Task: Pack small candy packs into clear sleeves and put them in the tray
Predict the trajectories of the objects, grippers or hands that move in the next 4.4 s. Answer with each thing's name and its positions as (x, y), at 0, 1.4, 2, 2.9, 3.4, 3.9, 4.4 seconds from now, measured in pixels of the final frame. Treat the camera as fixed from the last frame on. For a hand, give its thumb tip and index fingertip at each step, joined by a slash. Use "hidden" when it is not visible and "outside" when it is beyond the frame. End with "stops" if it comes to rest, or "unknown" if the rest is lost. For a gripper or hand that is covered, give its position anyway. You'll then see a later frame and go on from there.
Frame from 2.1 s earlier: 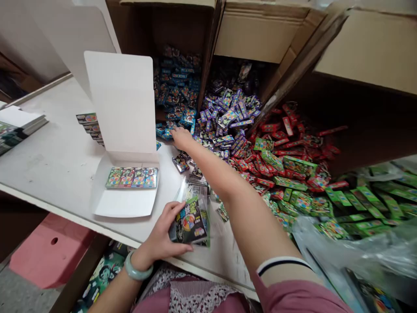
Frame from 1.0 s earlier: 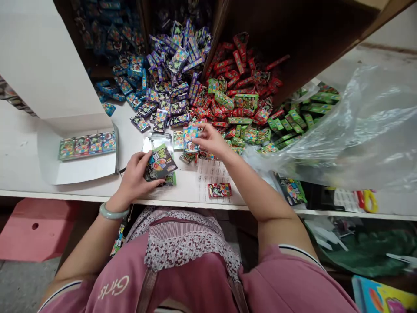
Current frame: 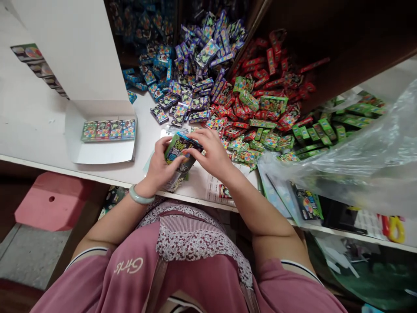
clear sleeve with black printed card: (179, 152) (165, 166) (160, 166) (158, 170) (167, 162) (182, 165) (186, 168)
left hand: (184, 159)/(171, 138) (159, 139)/(161, 133) (161, 142)/(156, 145) (156, 158)/(156, 148) (158, 150)/(151, 142) (174, 151)/(171, 146) (181, 149)/(180, 149)
right hand: (187, 149)/(182, 138) (177, 146)/(181, 142) (165, 147)/(175, 149) (174, 160)/(166, 158) (207, 160)/(204, 149) (242, 168)/(239, 168) (190, 146)/(194, 148)

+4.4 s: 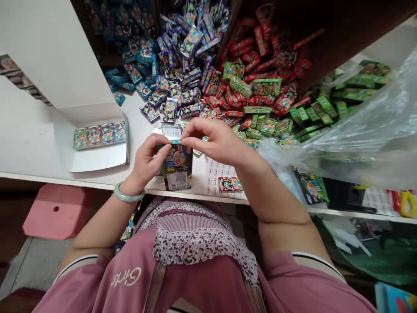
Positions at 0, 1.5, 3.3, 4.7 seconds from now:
clear sleeve with black printed card: (177, 165) (100, 134) (97, 131) (97, 131)
clear sleeve with black printed card: (172, 134) (169, 154) (157, 147) (173, 192)
left hand: (171, 146)/(171, 146) (103, 134)/(105, 128) (150, 147)/(146, 138) (161, 167)/(164, 163)
right hand: (178, 142)/(184, 144) (171, 146)/(166, 140) (164, 154)/(162, 143) (185, 164)/(186, 167)

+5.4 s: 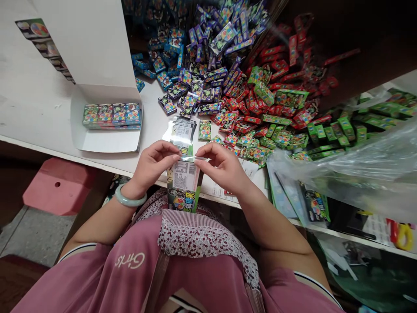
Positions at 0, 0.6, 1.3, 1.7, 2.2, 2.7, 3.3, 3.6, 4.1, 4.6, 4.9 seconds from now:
clear sleeve with black printed card: (184, 184) (182, 188) (186, 186) (186, 184) (187, 184) (189, 185) (185, 184) (186, 185) (173, 146) (178, 157) (172, 156)
green candy pack: hidden hidden hidden hidden hidden hidden hidden hidden (254, 154) (224, 161) (190, 142)
left hand: (181, 156)/(176, 153) (175, 168)/(173, 166) (179, 164)/(175, 162) (178, 160)/(175, 155) (180, 159)/(177, 155) (186, 160)/(185, 160) (191, 161)/(183, 158) (187, 165)/(187, 159) (158, 129)/(151, 127) (174, 149)/(170, 136) (194, 147)/(188, 142)
right hand: (193, 161)/(197, 160) (190, 170)/(191, 171) (201, 167)/(197, 161) (245, 160)/(240, 159) (247, 164)/(246, 167) (194, 154)/(198, 159) (188, 154)/(194, 156) (185, 160)/(188, 160) (257, 153)/(258, 148) (226, 152)/(221, 151) (190, 155)/(195, 130)

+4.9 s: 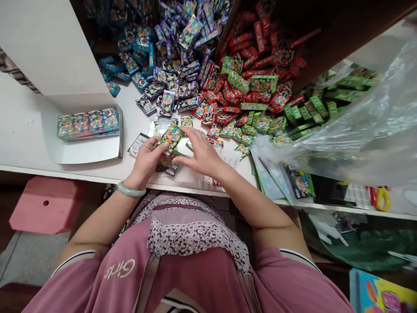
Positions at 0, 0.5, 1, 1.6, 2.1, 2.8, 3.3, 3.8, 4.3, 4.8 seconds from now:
clear sleeve with black printed card: (155, 156) (159, 153) (160, 154) (165, 157) (167, 157) (167, 155) (163, 151) (164, 155) (162, 155) (168, 159)
green candy pack: (171, 139) (197, 155) (196, 149) (191, 158) (181, 153) hidden hidden hidden hidden hidden
red candy pack: (210, 114) (210, 114) (210, 114) (210, 114) (210, 114) (210, 113) (201, 131) (191, 150) (191, 149) (189, 159)
left hand: (174, 143)/(170, 140) (164, 173)/(172, 144) (168, 172)/(173, 141) (174, 175)/(173, 142) (173, 170)/(172, 141) (174, 169)/(172, 140) (171, 167)/(167, 134) (174, 173)/(171, 138) (171, 172)/(170, 140) (175, 175)/(173, 141)
right hand: (173, 153)/(175, 127) (201, 170)/(193, 145) (199, 163)/(194, 139) (199, 170)/(187, 150) (189, 156)/(180, 144) (206, 127)/(203, 115) (200, 145)/(198, 130) (201, 162)/(190, 153) (196, 163)/(189, 149) (191, 170)/(184, 156)

